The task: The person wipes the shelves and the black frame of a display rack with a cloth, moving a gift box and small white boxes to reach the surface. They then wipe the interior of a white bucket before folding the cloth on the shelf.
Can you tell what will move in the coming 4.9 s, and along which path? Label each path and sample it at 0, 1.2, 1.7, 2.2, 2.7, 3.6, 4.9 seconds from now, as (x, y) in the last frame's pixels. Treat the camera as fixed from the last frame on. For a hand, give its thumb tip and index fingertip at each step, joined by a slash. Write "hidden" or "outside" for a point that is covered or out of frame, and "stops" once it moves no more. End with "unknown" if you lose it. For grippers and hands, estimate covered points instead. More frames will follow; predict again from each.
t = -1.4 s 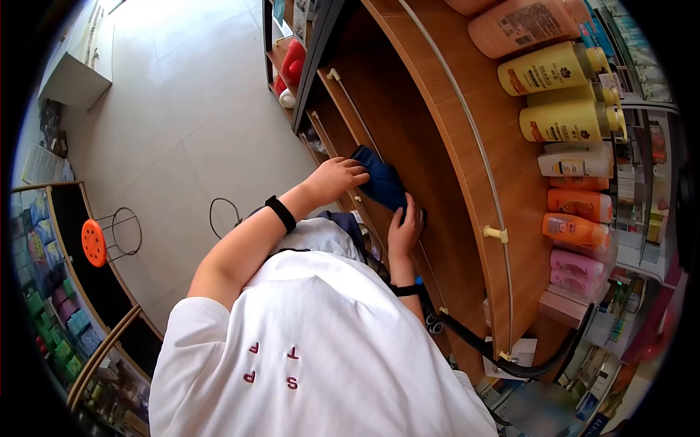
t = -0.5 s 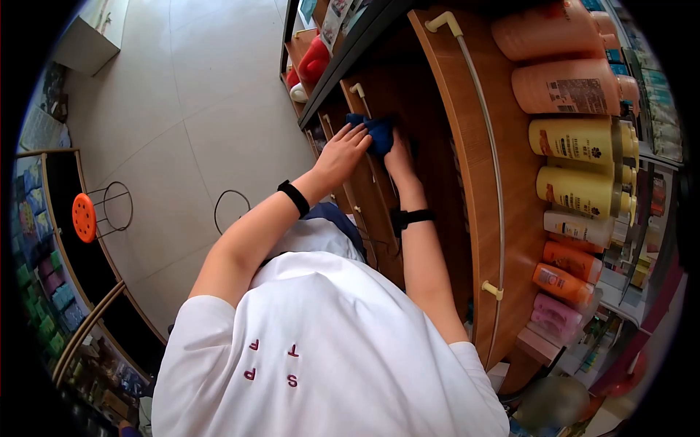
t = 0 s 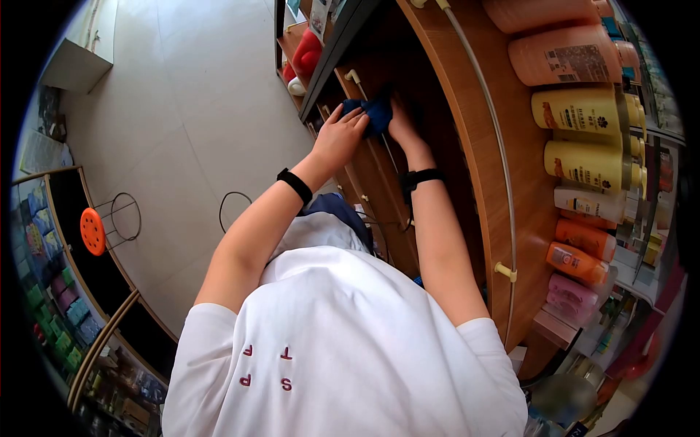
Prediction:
blue cloth: (374, 116) (424, 212) (421, 216) (397, 168) (377, 126) (352, 91) (308, 21)
left hand: (357, 130)/(365, 114) (390, 216)/(405, 206) (391, 217)/(401, 210) (367, 169)/(377, 158) (355, 141)/(363, 127) (330, 91)/(338, 79) (261, 30)/(271, 21)
right hand: (391, 108)/(390, 85) (455, 219)/(452, 209) (432, 226)/(443, 218) (409, 174)/(424, 159) (394, 124)/(404, 94) (379, 80)/(389, 65) (339, 17)/(361, 9)

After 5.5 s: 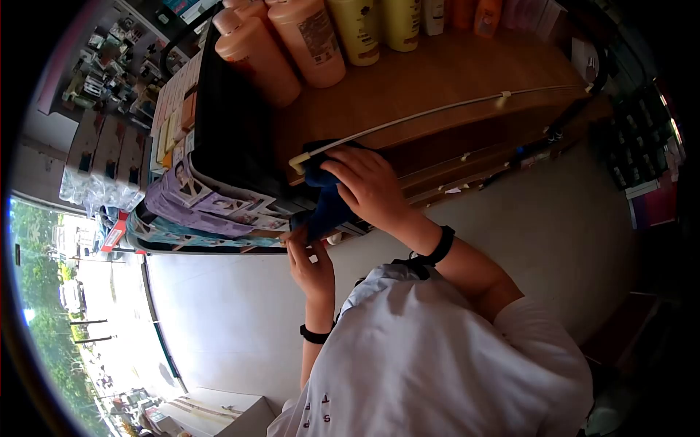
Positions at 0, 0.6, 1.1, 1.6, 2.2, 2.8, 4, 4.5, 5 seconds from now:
blue cloth: (327, 200) (431, 152) (512, 119) (544, 100) (560, 84) (581, 82) (581, 104) (565, 124) (580, 102)
left hand: (313, 238)/(306, 223) (399, 192)/(406, 175) (480, 117)/(490, 109) (510, 103)/(514, 96) (550, 92)/(554, 86) (574, 88)/(577, 84) (591, 108)/(593, 105) (570, 136)/(571, 134) (571, 118)/(572, 111)
right hand: (344, 178)/(331, 160) (458, 142)/(461, 120) (534, 136)/(544, 130) (566, 119)/(578, 112) (567, 87)/(571, 74) (585, 92)/(590, 78) (578, 106)/(570, 102) (562, 117)/(555, 111) (592, 96)/(585, 91)

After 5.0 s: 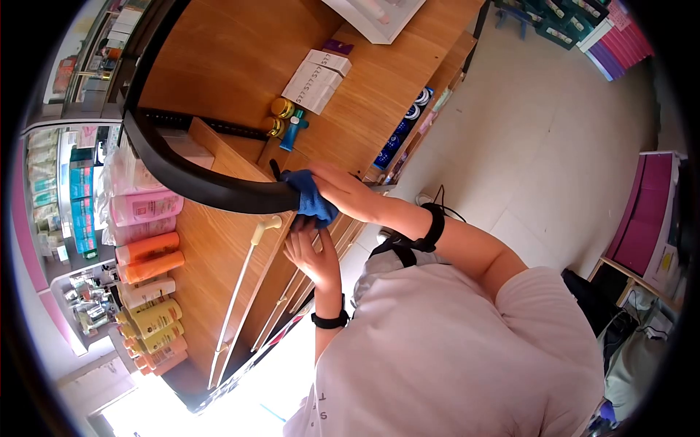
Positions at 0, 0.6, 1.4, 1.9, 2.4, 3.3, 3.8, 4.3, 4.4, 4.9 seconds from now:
blue cloth: (311, 199) (352, 193) (373, 213) (382, 200) (368, 169) (383, 106) (416, 83) (442, 36) (446, 30) (466, 5)
left hand: (321, 224)/(313, 217) (352, 214)/(348, 209) (356, 217)/(354, 214) (378, 226)/(372, 225) (373, 202)/(364, 196) (383, 138)/(364, 133) (410, 108)/(404, 107) (434, 56)/(426, 48) (437, 49)/(430, 42) (463, 25)/(454, 11)
right hand: (312, 179)/(301, 176) (351, 178)/(346, 173) (389, 208)/(386, 204) (393, 178)/(391, 172) (365, 118)/(361, 114) (381, 114)/(371, 96) (424, 86)/(421, 75) (460, 36)/(452, 22) (464, 30)/(455, 17) (470, 5)/outside

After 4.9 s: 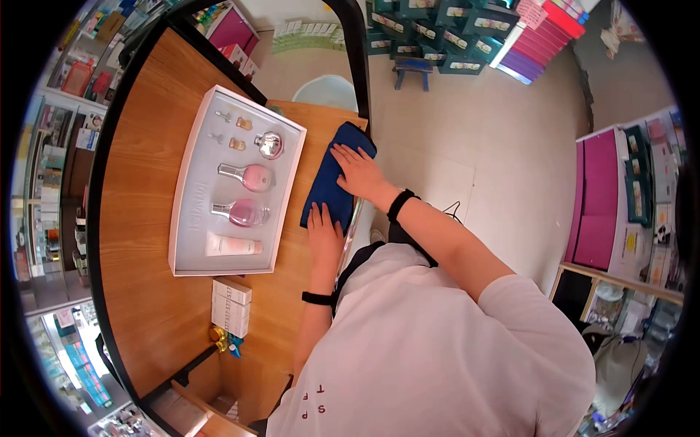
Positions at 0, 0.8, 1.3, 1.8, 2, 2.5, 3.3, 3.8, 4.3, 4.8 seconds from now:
blue cloth: (336, 180) (323, 132) (336, 139) (342, 162) (333, 178) (303, 274) (334, 170) (369, 136) outside (329, 10)
left hand: (336, 219)/(323, 202) (345, 154)/(324, 134) (350, 166)/(333, 144) (351, 191)/(337, 183) (338, 209)/(324, 202) (303, 294)/(293, 296) (339, 200)/(322, 185) (360, 149)/(352, 137) outside (327, 30)/(315, 20)
right hand: (342, 173)/(334, 149) (307, 113)/(297, 95) (334, 118)/(326, 100) (354, 153)/(338, 136) (341, 172)/(322, 156) (317, 261)/(299, 262) (353, 157)/(342, 143) (385, 127)/(383, 117) outside (336, 30)/(340, 7)

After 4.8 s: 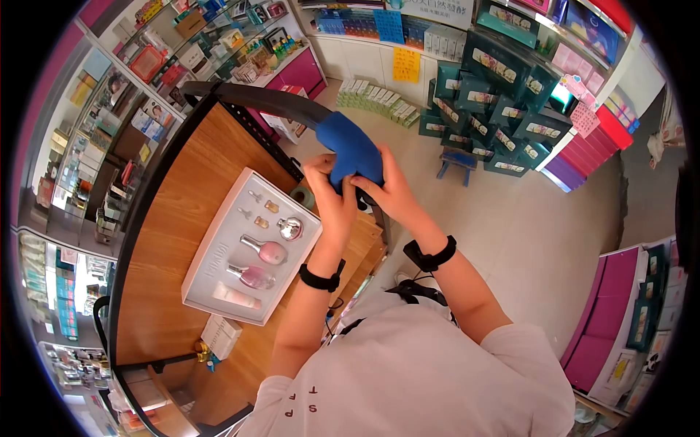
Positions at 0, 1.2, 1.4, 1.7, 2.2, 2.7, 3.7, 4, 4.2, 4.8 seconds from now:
blue cloth: (351, 151) (378, 230) (377, 230) (376, 236) (324, 280) (329, 285) (293, 327) (307, 305) (327, 276) (343, 233)
left hand: (346, 169)/(335, 162) (362, 253)/(365, 240) (362, 259)/(364, 243) (357, 265)/(359, 250) (320, 309)/(310, 299) (311, 302)/(301, 290) (267, 349)/(258, 344) (299, 324)/(284, 316) (320, 305)/(310, 289) (358, 265)/(345, 244)
right hand: (350, 177)/(364, 146) (375, 226)/(378, 212) (376, 225)/(378, 212) (391, 229)/(391, 218) (338, 281)/(332, 258) (343, 271)/(333, 260) (316, 319)/(302, 302) (324, 298)/(320, 275) (343, 265)/(344, 243) (340, 203)/(335, 187)

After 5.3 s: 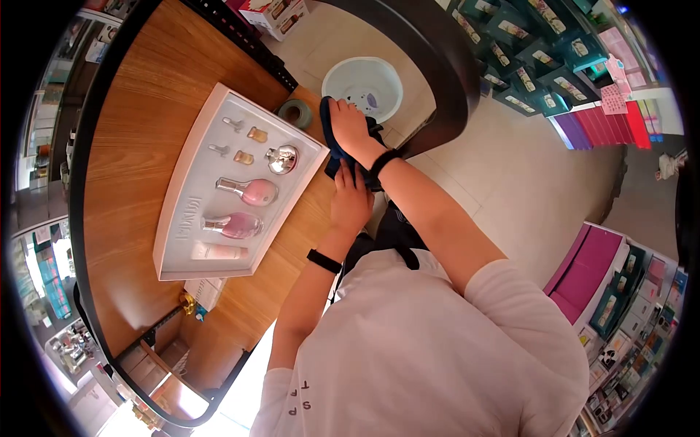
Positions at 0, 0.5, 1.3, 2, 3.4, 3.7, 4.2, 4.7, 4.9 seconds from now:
blue cloth: (342, 147) (366, 178) (322, 231) (272, 303) (274, 297) (293, 268) (306, 250) (273, 297) (258, 318)
left hand: (368, 187)/(355, 160) (369, 219)/(363, 203) (310, 258)/(305, 257) (270, 316)/(263, 312) (281, 313)/(268, 310) (294, 291)/(283, 291) (313, 262)/(311, 263) (277, 315)/(271, 313) (267, 332)/(257, 331)
right hand: (332, 113)/(331, 100) (372, 181)/(370, 155) (347, 211)/(331, 195) (286, 294)/(266, 287) (294, 299)/(275, 288) (320, 267)/(295, 254) (320, 251)/(298, 238) (288, 300)/(272, 295) (271, 316)/(255, 316)

